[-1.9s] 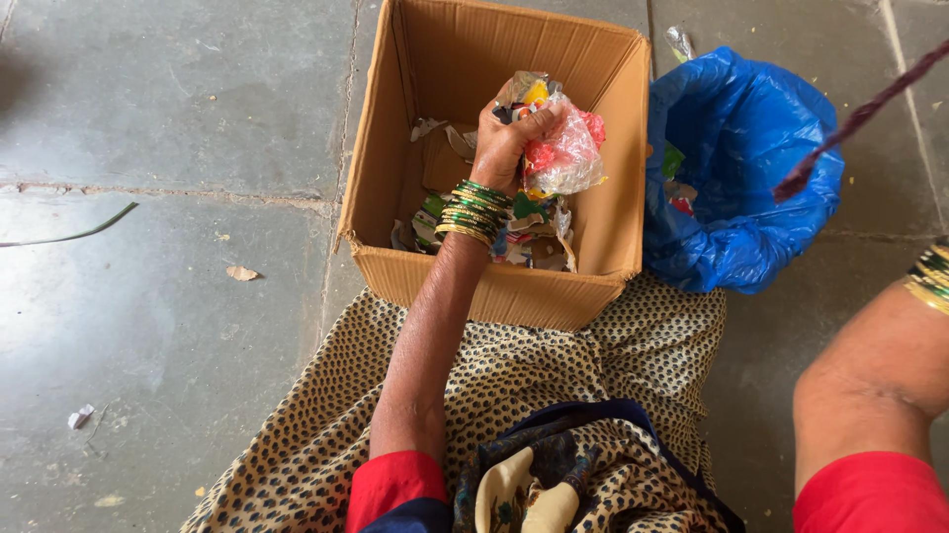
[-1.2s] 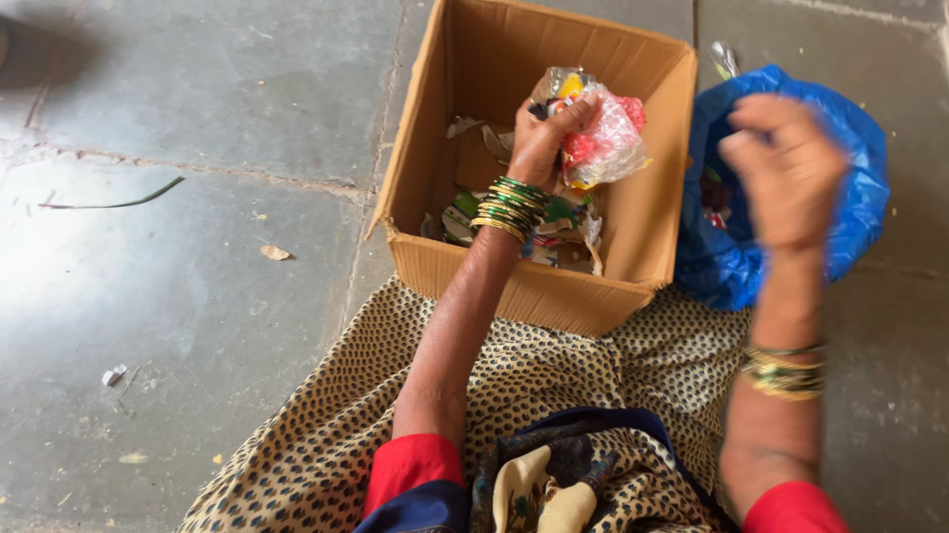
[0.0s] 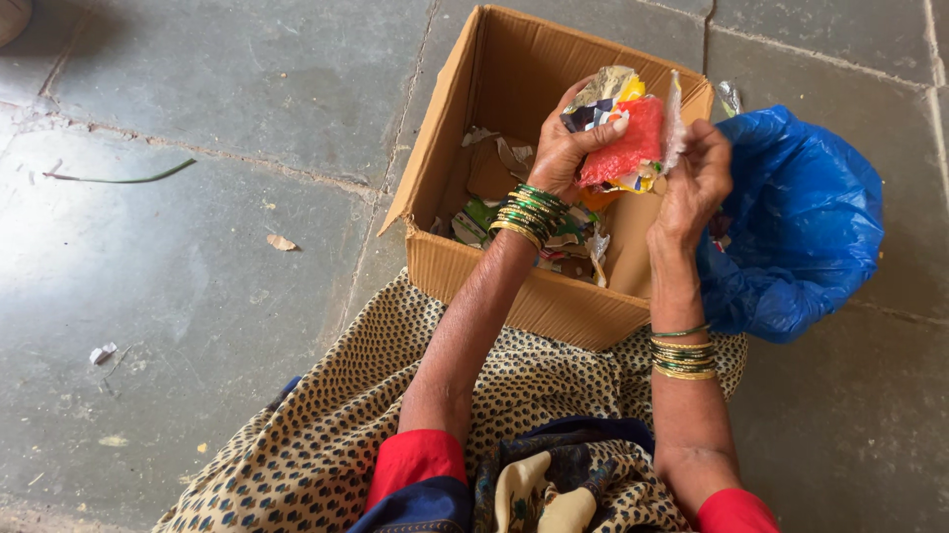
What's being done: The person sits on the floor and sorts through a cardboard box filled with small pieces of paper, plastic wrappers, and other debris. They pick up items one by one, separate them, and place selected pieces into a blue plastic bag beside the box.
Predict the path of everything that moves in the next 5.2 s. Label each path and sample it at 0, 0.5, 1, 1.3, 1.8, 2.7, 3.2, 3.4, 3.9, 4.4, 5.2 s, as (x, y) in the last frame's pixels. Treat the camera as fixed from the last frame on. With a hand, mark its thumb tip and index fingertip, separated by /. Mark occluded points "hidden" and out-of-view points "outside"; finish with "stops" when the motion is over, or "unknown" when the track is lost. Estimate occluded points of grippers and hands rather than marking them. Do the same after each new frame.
bunch of mixed wrappers: (611, 126) (609, 134) (615, 138) (620, 143) (612, 138) (614, 147) (622, 160) stops
clear bubble wrap piece: (673, 126) (667, 126) (794, 217) (784, 250) stops
red plastic wrapper: (623, 144) (616, 151) (638, 148) (640, 153) (603, 177) hidden hidden hidden hidden hidden (734, 240)
clear crinkled plastic piece: hidden hidden hidden hidden (646, 133) (661, 155) (684, 187) (720, 178) hidden hidden hidden
crumpled white plastic scrap: hidden hidden hidden hidden hidden (640, 134) (654, 167) (649, 165) (654, 166) (705, 183) hidden
silver foil wrapper: hidden hidden hidden hidden (605, 120) (610, 161) (618, 172) (614, 172) (618, 174) (620, 176) (625, 180)
left hand: (621, 124)/(606, 79) (620, 136)/(607, 87) (618, 136)/(607, 79) (622, 144)/(613, 71) (618, 130)/(608, 85) (610, 138)/(610, 87) (622, 163)/(641, 109) (618, 161)/(633, 108) (622, 161)/(637, 109) (623, 161)/(640, 108) (628, 172)/(651, 119)
right hand: (675, 147)/(680, 131) (676, 150)/(662, 147) (816, 194)/(828, 187) (690, 161)/(696, 156) (602, 184)/(611, 174) (775, 213)/(793, 198) (704, 189)/(699, 195) (740, 192)/(732, 197) (764, 202)/(773, 194) (712, 199)/(715, 194) (664, 183)/(667, 187)

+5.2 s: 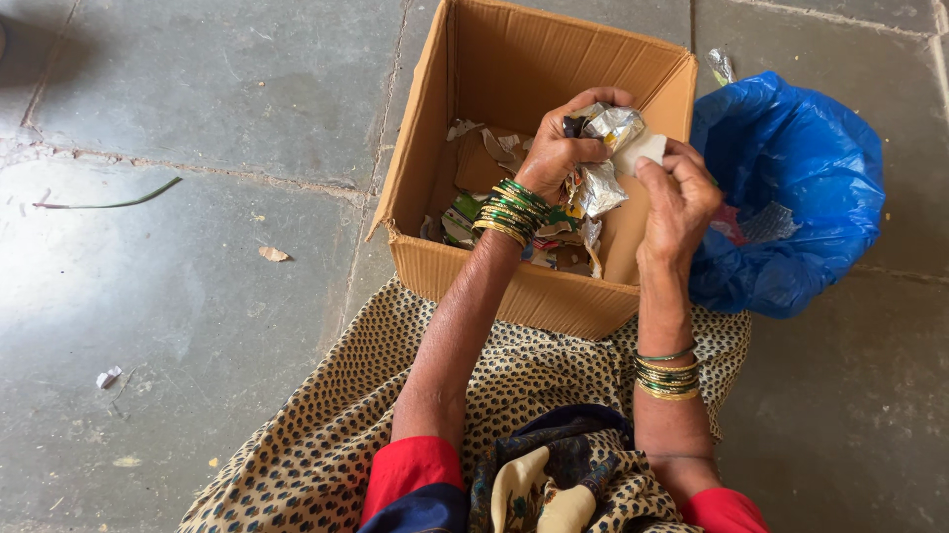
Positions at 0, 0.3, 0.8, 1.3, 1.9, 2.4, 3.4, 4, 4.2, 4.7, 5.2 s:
bunch of mixed wrappers: (602, 152) (597, 148) (603, 151) (599, 164) (597, 163) (598, 161) (613, 170) (607, 175) (599, 180) (589, 177) (586, 177)
white paper piece: (642, 152) (700, 152) hidden hidden hidden hidden hidden hidden hidden hidden hidden
silver foil wrapper: (603, 166) (600, 160) (606, 160) (611, 169) (729, 140) (780, 184) hidden hidden hidden hidden hidden
blue printed foil wrapper: hidden hidden hidden hidden (604, 185) (602, 179) (625, 160) (633, 174) (644, 176) (645, 163) (731, 177)
left hand: (605, 157)/(626, 101) (605, 156)/(623, 103) (610, 158)/(632, 107) (623, 169)/(639, 125) (629, 148)/(621, 132) (620, 138)/(616, 125) (623, 177)/(649, 122) (616, 172)/(637, 126) (617, 175)/(641, 129) (614, 145)/(625, 122) (605, 157)/(613, 131)
right hand: (644, 166)/(647, 170) (711, 175)/(712, 174) (732, 175)/(743, 166) (627, 133)/(634, 134) (803, 113)/(802, 114) (771, 181)/(807, 169) (660, 158)/(659, 166) (658, 170)/(666, 161) (679, 167)/(684, 159) (684, 166)/(693, 160) (794, 193)/(799, 177)

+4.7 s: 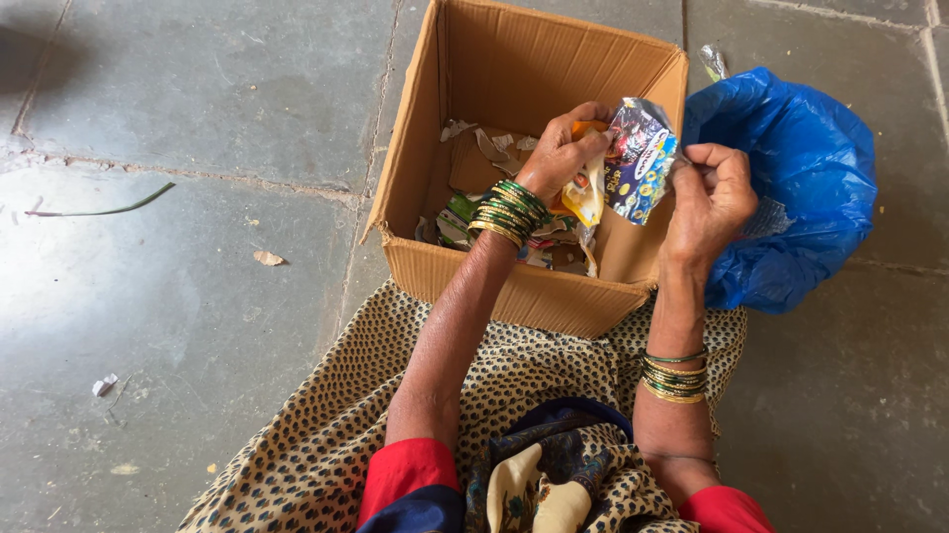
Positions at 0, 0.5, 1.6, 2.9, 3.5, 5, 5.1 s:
bunch of mixed wrappers: (584, 175) (582, 174) (572, 149) hidden hidden hidden hidden
blue printed foil wrapper: (641, 160) (726, 172) hidden (720, 179) stops
yellow and white wrapper: (584, 192) (579, 196) (702, 139) (724, 212) (724, 212) hidden hidden
flat orange piece: (586, 133) (583, 133) (570, 160) (575, 176) (562, 147) (732, 210) (732, 210)
left hand: (609, 141)/(620, 118) (601, 154)/(608, 128) (553, 81)/(573, 87) (587, 99)/(606, 97) (545, 87)/(581, 79) (420, 135)/(384, 82) (423, 140)/(389, 86)
right hand: (680, 163)/(689, 156) (790, 188)/(795, 172) (719, 161)/(721, 157) (611, 146)/(616, 141) (583, 187)/(599, 158) (563, 165)/(578, 122) (531, 176)/(539, 135)

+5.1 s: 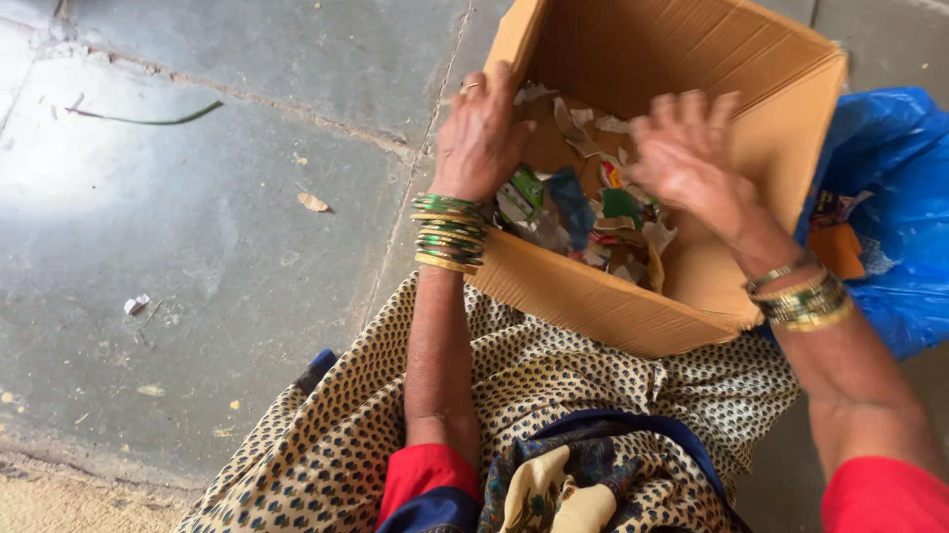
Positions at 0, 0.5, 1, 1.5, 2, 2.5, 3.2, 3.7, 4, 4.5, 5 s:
brown cardboard box: (645, 172) (634, 147) (637, 144) (641, 144) (643, 147) (641, 183) stops
small beige cardboard scrap: hidden hidden hidden hidden hidden (729, 97) (748, 117) (780, 169) (770, 169) (928, 186) hidden
clear plastic pouch with green patch: hidden hidden hidden hidden (667, 244) (697, 151) (696, 166) (688, 185) (695, 158) (703, 155) (704, 149)
left hand: (525, 127)/(502, 62) (513, 122)/(507, 53) (511, 123)/(514, 63) (513, 130)/(517, 63) (534, 117)/(515, 58) (735, 142)/(704, 102) (770, 166)/(753, 98) (726, 206)/(744, 134) (734, 205)/(741, 118) (748, 220)/(771, 117) (762, 211)/(766, 106)
right hand: (625, 179)/(644, 133) (530, 245)/(515, 207) (621, 250)/(615, 231) (618, 256)/(618, 253) (631, 239)/(621, 232) (729, 141)/(738, 123) (751, 189)/(771, 124) (779, 172)/(781, 150) (810, 159)/(806, 160) (933, 212)/(941, 205) (779, 208)/(794, 188)

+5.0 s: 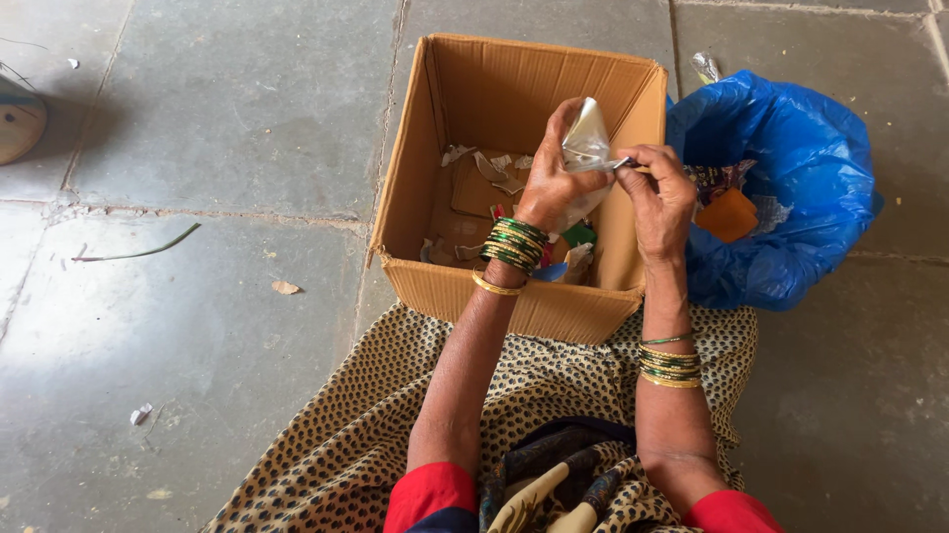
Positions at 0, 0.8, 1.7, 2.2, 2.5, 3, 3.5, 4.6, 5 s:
brown cardboard box: (520, 187) (520, 187) (520, 187) (520, 187) (520, 187) (506, 165) (487, 146) (478, 148) (475, 149)
clear plastic pouch with green patch: (587, 148) (596, 138) (737, 146) (738, 175) stops
left hand: (608, 177)/(583, 99) (597, 138)/(589, 135) (544, 113)/(556, 112) (560, 115)/(542, 101) (522, 137)/(484, 108) (400, 173)/(384, 136) (394, 170)/(375, 125) (393, 159)/(378, 131) (395, 160)/(375, 131)
right hand: (620, 172)/(625, 153) (652, 159)/(669, 135) (745, 177)/(791, 159) (790, 173)/(850, 156) (595, 167)/(607, 136) (531, 194)/(537, 169) (522, 219)/(535, 185) (537, 279)/(545, 276) (539, 275)/(546, 273)

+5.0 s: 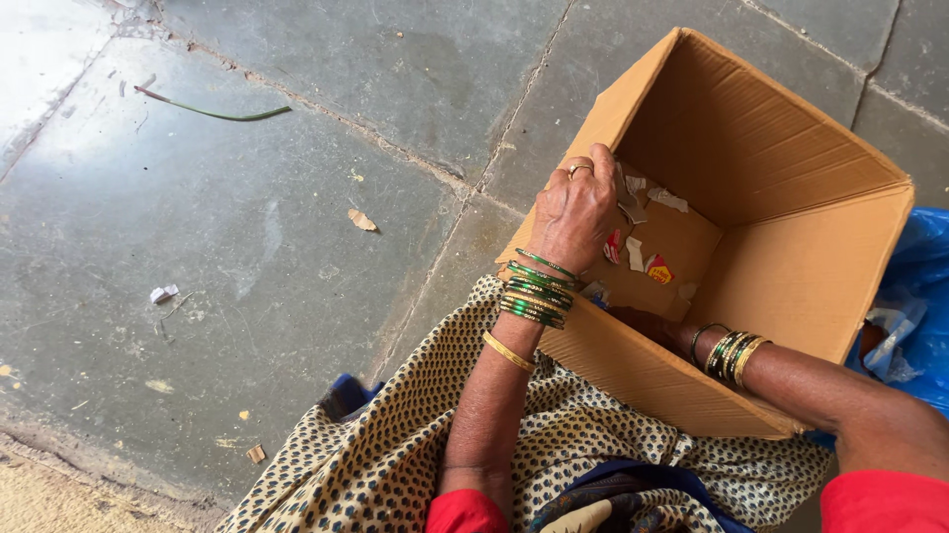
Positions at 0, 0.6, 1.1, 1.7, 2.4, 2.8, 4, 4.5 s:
brown cardboard box: (709, 237) (723, 242) (717, 283) stops
handful of colorful paper and plastic scraps: hidden hidden (718, 310) (876, 257) (822, 246) (779, 235) (808, 244) (781, 234)
narrow cardboard strip: hidden hidden (708, 285) (877, 211) (858, 203) (859, 198) (865, 202) (842, 196)
left hand: (590, 194)/(590, 155) (585, 195)/(598, 144) (779, 242)/(750, 202) (806, 210)/(796, 208) (727, 188)/(738, 191) (704, 182)/(714, 182) (766, 199)/(764, 181) (758, 196)/(755, 179)
right hand: (624, 334)/(629, 334) (634, 329)/(635, 330) (712, 246)/(696, 243) (812, 231)/(814, 231) (789, 236)/(796, 221) (792, 235)/(833, 200) (837, 274)/(865, 187) (867, 232)/(852, 209)

